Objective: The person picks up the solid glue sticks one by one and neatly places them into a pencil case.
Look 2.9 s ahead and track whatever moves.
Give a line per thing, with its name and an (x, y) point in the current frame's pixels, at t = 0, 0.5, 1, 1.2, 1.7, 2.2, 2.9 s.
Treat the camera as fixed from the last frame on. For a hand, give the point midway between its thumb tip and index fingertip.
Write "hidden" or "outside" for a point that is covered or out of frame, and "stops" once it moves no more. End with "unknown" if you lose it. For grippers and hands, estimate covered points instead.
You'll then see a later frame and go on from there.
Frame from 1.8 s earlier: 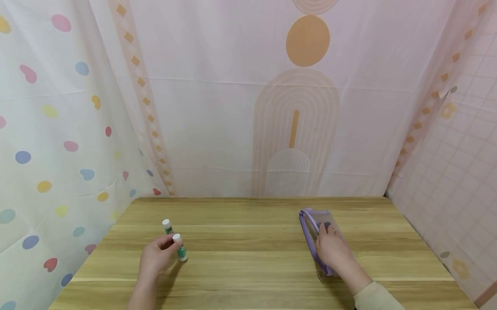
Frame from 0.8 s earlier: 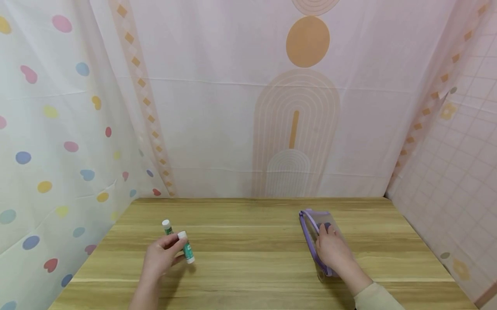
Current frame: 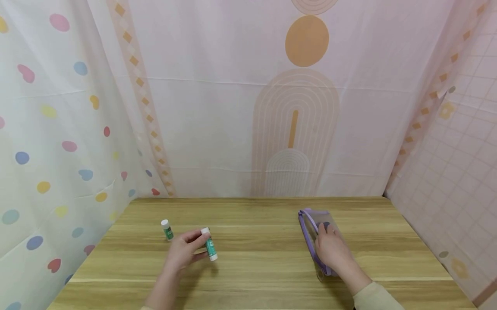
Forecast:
green and white glue stick: (210, 245) (232, 244) (251, 242) (258, 240) (276, 239) (291, 239) (301, 238)
left hand: (198, 232) (220, 231) (239, 230) (246, 227) (263, 226) (279, 226) (287, 226)

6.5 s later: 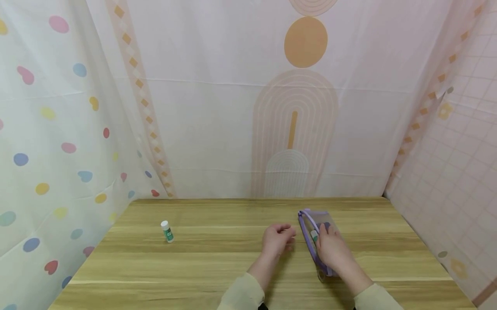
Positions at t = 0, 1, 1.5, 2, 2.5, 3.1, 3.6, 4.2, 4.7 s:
left hand: (282, 227) (251, 219) (236, 214) (219, 209) (202, 208) (181, 207) (164, 210) (155, 215) (153, 221)

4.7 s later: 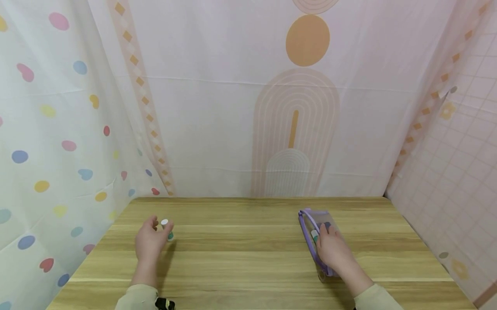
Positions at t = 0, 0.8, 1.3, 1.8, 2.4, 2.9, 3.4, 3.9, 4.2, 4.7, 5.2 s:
green and white glue stick: (167, 229) (167, 230) (168, 231) (171, 232) (174, 232) (185, 230) (197, 227) (212, 224) (221, 223) (238, 222) (257, 227)
left hand: (153, 220) (157, 226) (157, 226) (158, 227) (162, 225) (173, 222) (185, 220) (200, 217) (209, 215) (227, 215) (246, 220)

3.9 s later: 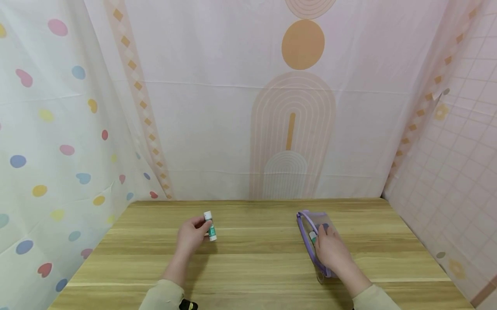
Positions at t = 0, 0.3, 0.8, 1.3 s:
green and white glue stick: (210, 226) (219, 225) (236, 224) (255, 229)
left hand: (199, 219) (207, 218) (226, 217) (245, 222)

